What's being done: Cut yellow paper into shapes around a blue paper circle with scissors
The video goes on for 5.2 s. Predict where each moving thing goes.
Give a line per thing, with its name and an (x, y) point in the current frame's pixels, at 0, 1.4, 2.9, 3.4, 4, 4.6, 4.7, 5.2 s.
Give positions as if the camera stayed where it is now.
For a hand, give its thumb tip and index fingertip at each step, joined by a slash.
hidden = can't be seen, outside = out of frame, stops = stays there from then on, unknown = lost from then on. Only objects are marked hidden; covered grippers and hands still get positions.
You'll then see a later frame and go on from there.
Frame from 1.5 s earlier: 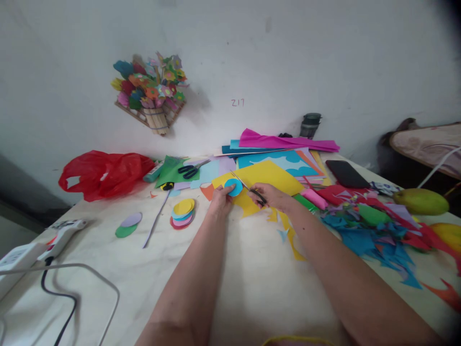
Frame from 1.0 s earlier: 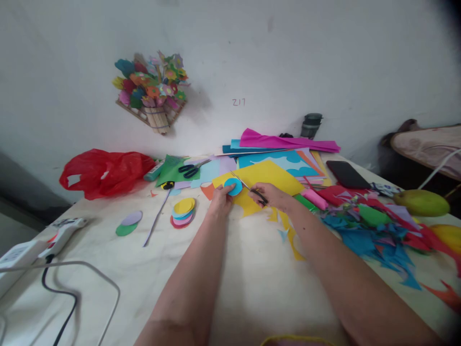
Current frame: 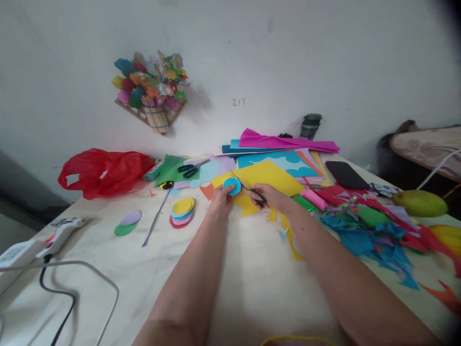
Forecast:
black-handled scissors: (253, 192) (252, 192) (252, 192) (250, 190) (255, 187) (254, 185) stops
left hand: (236, 184)/(233, 182) (236, 185)/(233, 182) (235, 184)/(233, 181) (235, 183)/(232, 181) (242, 193)/(239, 189) (245, 193)/(240, 190) (246, 193)/(241, 191) (243, 185)/(238, 186)
right hand: (242, 194)/(251, 197) (243, 194)/(250, 196) (240, 194)/(250, 195) (238, 192)/(247, 193) (240, 194)/(250, 187) (241, 190)/(250, 182) stops

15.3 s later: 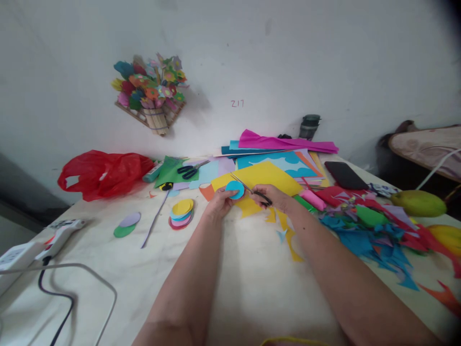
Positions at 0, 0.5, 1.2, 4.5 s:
black-handled scissors: (255, 192) (256, 194) (250, 195) (253, 226)
yellow paper sheet: (264, 178) (264, 178) (264, 178) (240, 173)
left hand: (240, 192)/(238, 188) (239, 192)/(238, 187) (235, 183)/(232, 189) (228, 175)/(224, 180)

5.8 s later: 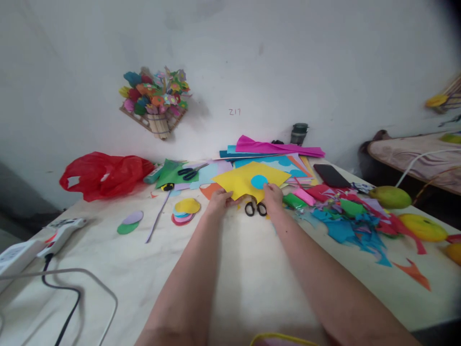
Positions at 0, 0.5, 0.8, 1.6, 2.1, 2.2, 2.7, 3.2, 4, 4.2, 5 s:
blue paper circle: hidden (256, 188) (262, 182) (245, 189) (241, 191) stops
yellow paper sheet: (246, 179) (240, 181) (231, 179) stops
left hand: (237, 192)/(232, 188) (231, 189)/(229, 184) (228, 182)/(223, 178) (231, 183)/(227, 179) (235, 186)/(232, 179) (236, 187)/(233, 180) (237, 188)/(231, 180) (237, 188)/(232, 181) (239, 188)/(233, 183) (239, 188)/(233, 184) (241, 188)/(237, 186)

